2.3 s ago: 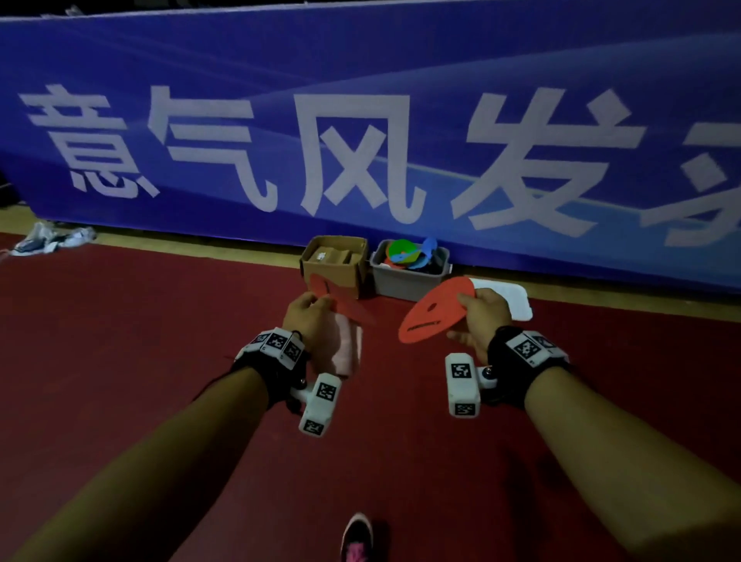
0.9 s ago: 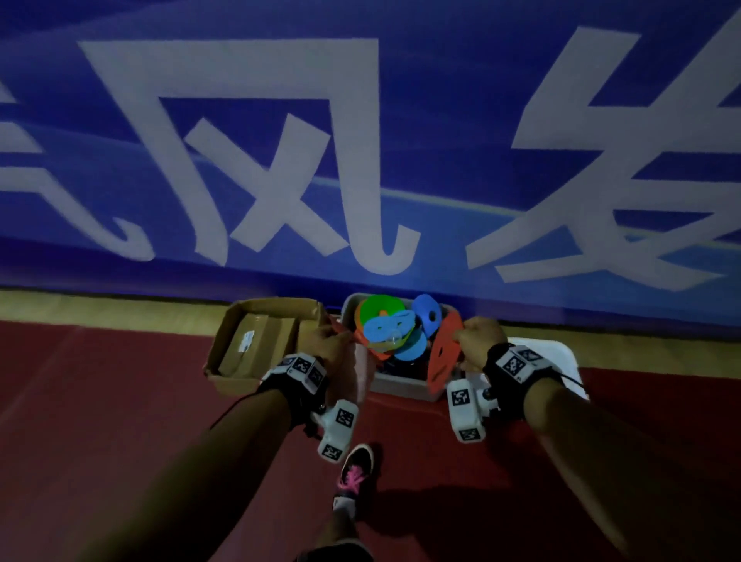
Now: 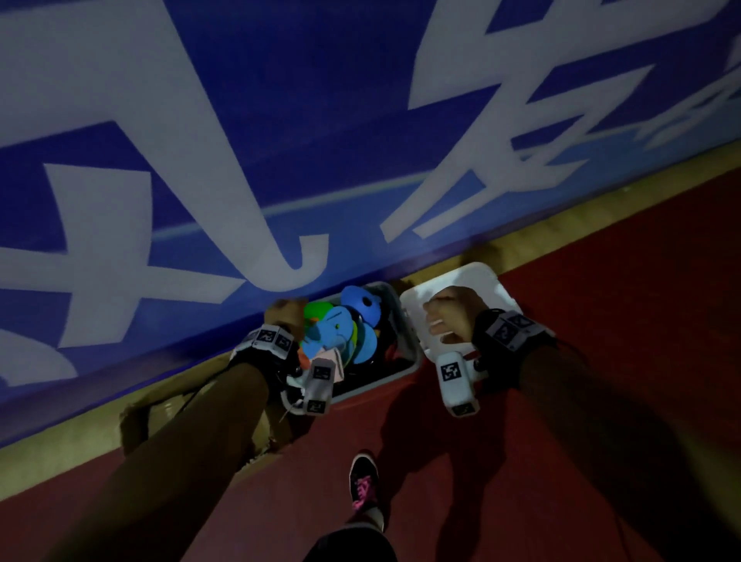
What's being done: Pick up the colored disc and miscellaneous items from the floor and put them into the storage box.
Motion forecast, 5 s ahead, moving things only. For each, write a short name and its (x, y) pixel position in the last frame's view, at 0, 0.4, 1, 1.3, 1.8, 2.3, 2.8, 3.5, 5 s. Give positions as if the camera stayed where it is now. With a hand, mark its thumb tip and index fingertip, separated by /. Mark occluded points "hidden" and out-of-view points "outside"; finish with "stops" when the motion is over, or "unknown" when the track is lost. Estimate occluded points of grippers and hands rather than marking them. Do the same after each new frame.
left hand: (310, 307)/(307, 304) (596, 390)/(606, 397) unknown
right hand: (426, 310)/(424, 314) (705, 458)/(697, 472) unknown

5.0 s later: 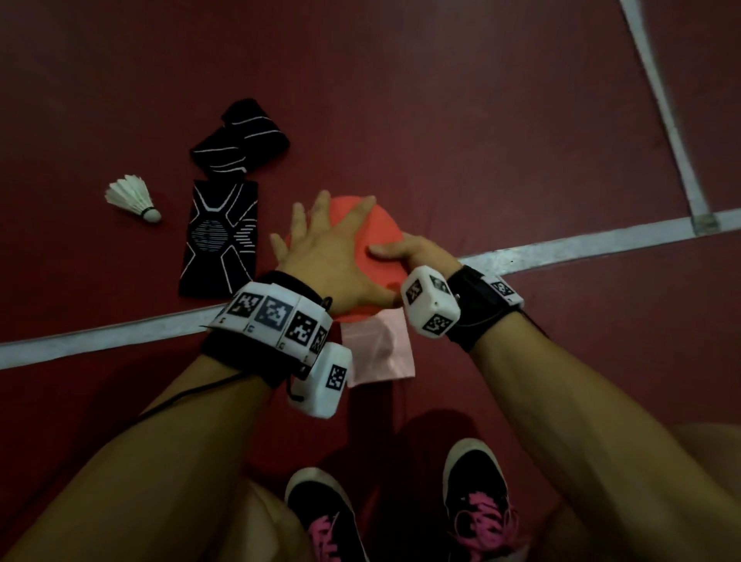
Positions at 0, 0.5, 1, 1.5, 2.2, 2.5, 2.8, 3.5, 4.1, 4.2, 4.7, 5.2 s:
pink fabric sleeve: (379, 345) (365, 320) (298, 266) hidden hidden hidden hidden hidden hidden hidden hidden hidden
orange flat disc: (370, 241) (348, 234) (217, 210) hidden hidden hidden hidden hidden hidden hidden hidden hidden
left hand: (399, 300)/(370, 196) (352, 292)/(334, 198) (254, 259)/(155, 150) unknown
right hand: (369, 249)/(353, 239) (363, 385)/(356, 318) (303, 288)/(301, 238) unknown

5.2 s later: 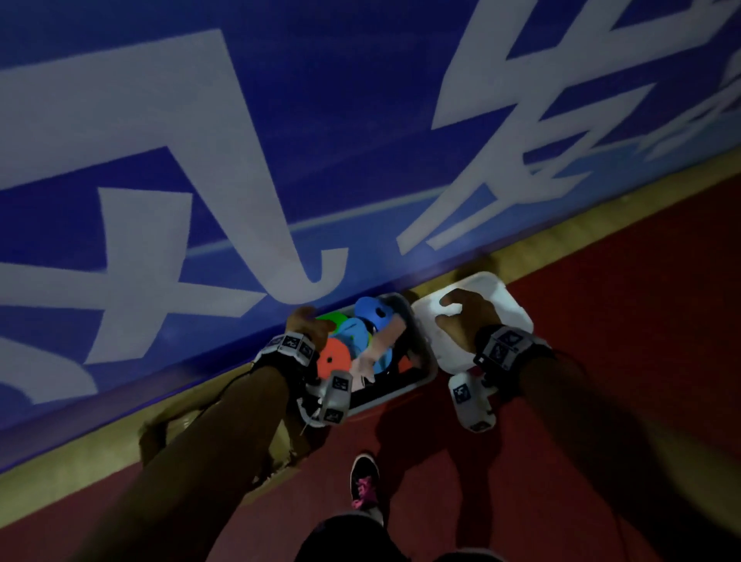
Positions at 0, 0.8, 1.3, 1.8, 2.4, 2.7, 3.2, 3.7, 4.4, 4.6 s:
left hand: (333, 329)/(318, 316) outside unknown
right hand: (443, 315)/(443, 309) outside unknown

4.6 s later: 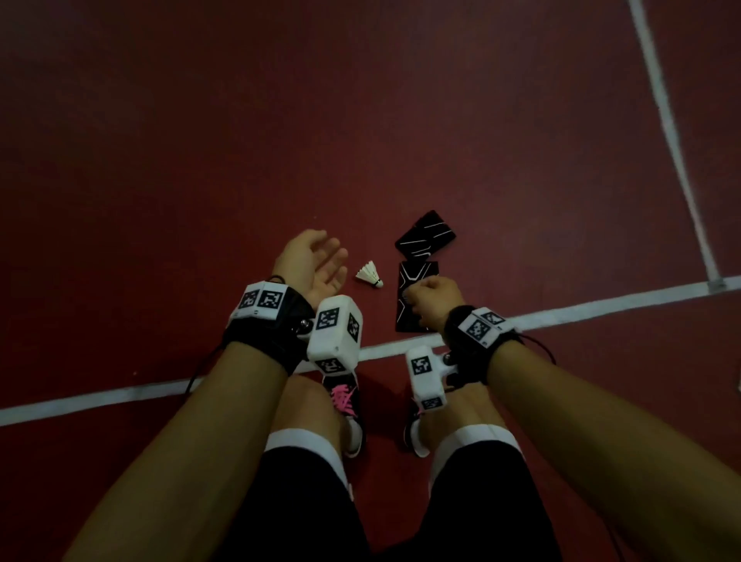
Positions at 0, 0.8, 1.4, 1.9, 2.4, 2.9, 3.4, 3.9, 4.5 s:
white feather shuttlecock: (369, 275) (362, 273) (391, 230) (415, 224) (395, 222) (392, 224) (393, 220) (381, 219) (370, 193)
black patterned knee sleeve: (411, 295) (411, 295) (411, 295) (411, 295) (418, 299) (407, 213) (402, 224) (384, 214) (375, 216)
black striped wrap band: (426, 235) (426, 235) (426, 235) (426, 235) (426, 235) (426, 235) (423, 236) (420, 237) (404, 214)
left hand: (328, 235)/(332, 236) (357, 209)/(357, 209) (393, 224)/(385, 196) (417, 237)/(423, 208) (391, 232)/(399, 202) (391, 240)/(396, 229) (393, 236)/(396, 225) (386, 233)/(381, 222) (382, 204)/(374, 197)
right hand: (404, 292)/(406, 299) (363, 273)/(363, 263) (401, 224)/(404, 228) (417, 240)/(420, 244) (393, 269)/(397, 261) (410, 210)/(403, 207) (414, 201)/(405, 200) (415, 261)/(417, 243) (404, 210)/(412, 208)

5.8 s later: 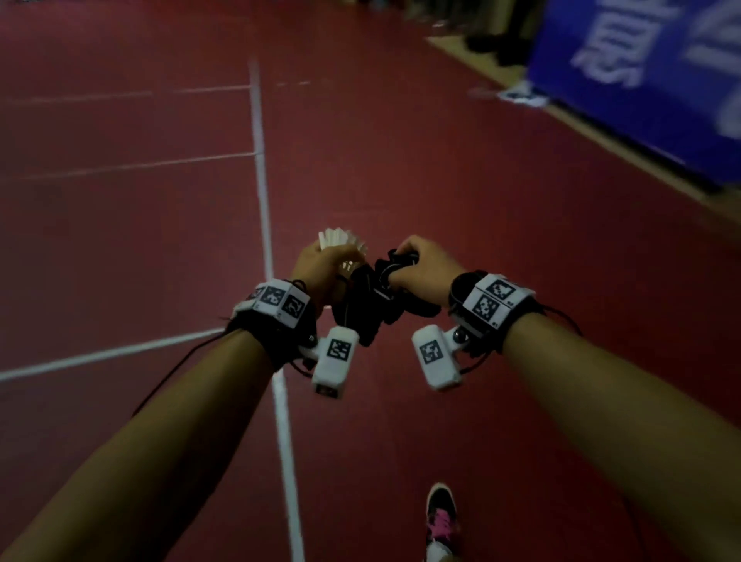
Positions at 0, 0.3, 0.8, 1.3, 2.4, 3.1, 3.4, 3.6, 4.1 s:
white feather shuttlecock: (340, 245) (660, 229) outside outside outside outside outside outside outside
black patterned knee sleeve: (360, 304) (635, 293) outside outside outside outside outside outside outside
black striped wrap band: (399, 286) (697, 306) outside outside outside outside outside outside outside
left hand: (363, 257)/(354, 256) (671, 247)/(660, 245) outside outside outside outside outside outside outside
right hand: (392, 275)/(396, 261) (723, 295)/(729, 281) outside outside outside outside outside outside outside

